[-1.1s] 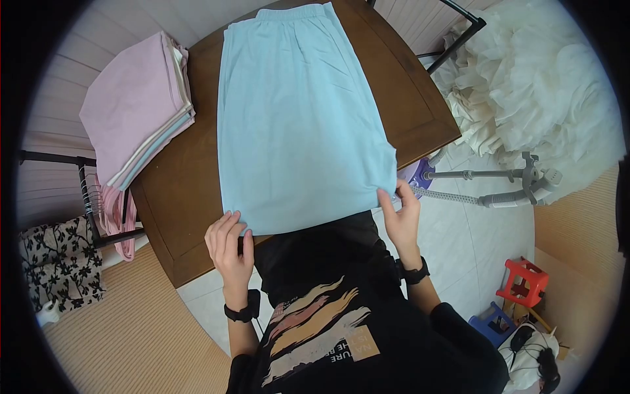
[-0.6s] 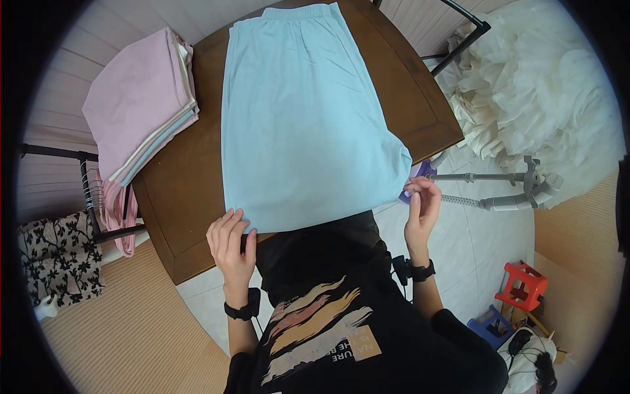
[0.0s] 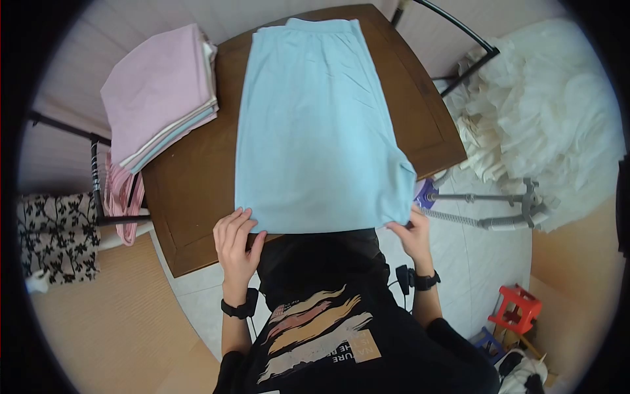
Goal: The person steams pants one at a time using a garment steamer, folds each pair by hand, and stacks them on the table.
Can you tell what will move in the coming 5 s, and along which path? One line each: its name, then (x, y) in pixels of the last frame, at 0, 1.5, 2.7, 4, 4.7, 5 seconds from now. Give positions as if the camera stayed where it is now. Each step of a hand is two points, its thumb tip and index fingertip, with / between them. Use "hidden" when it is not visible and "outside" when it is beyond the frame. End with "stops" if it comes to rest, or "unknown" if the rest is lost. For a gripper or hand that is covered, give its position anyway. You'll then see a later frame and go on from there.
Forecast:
light blue pants: (317, 133) (314, 239) (315, 159) (314, 163) stops
left hand: (260, 232)/(253, 224) (228, 335)/(230, 332) (291, 229)/(282, 191) (295, 235)/(280, 199) (255, 256)/(269, 260) (258, 242)/(281, 247)
right hand: (386, 225)/(387, 212) (450, 304)/(456, 279) (358, 201)/(358, 167) (397, 88)/(398, 87) (403, 198)/(389, 219) (385, 196)/(376, 207)

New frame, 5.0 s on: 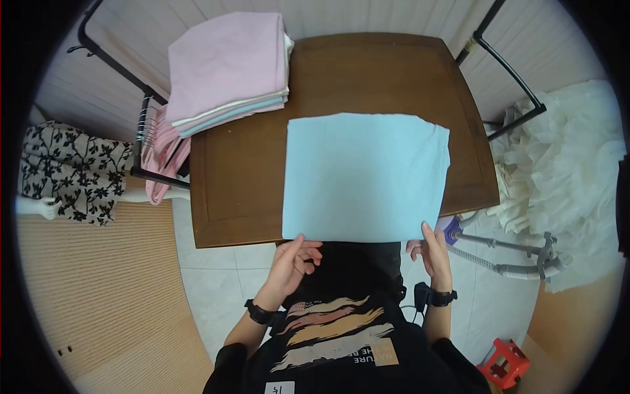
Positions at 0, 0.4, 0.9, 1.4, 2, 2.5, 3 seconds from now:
light blue pants: (364, 177) (367, 183) (377, 190) (333, 240) (173, 26) (212, 64) (225, 68)
left hand: (298, 235)/(318, 245) (296, 233)/(321, 244) (323, 246)/(331, 252) (231, 269)/(232, 257) (110, 80)/(126, 71) (186, 64)/(170, 46) (217, 45)/(206, 31)
right hand: (424, 222)/(413, 230) (425, 233)/(412, 234) (429, 236)/(424, 233) (436, 251)/(437, 179) outside/(230, 8) (221, 48)/(220, 15) (222, 47)/(227, 22)

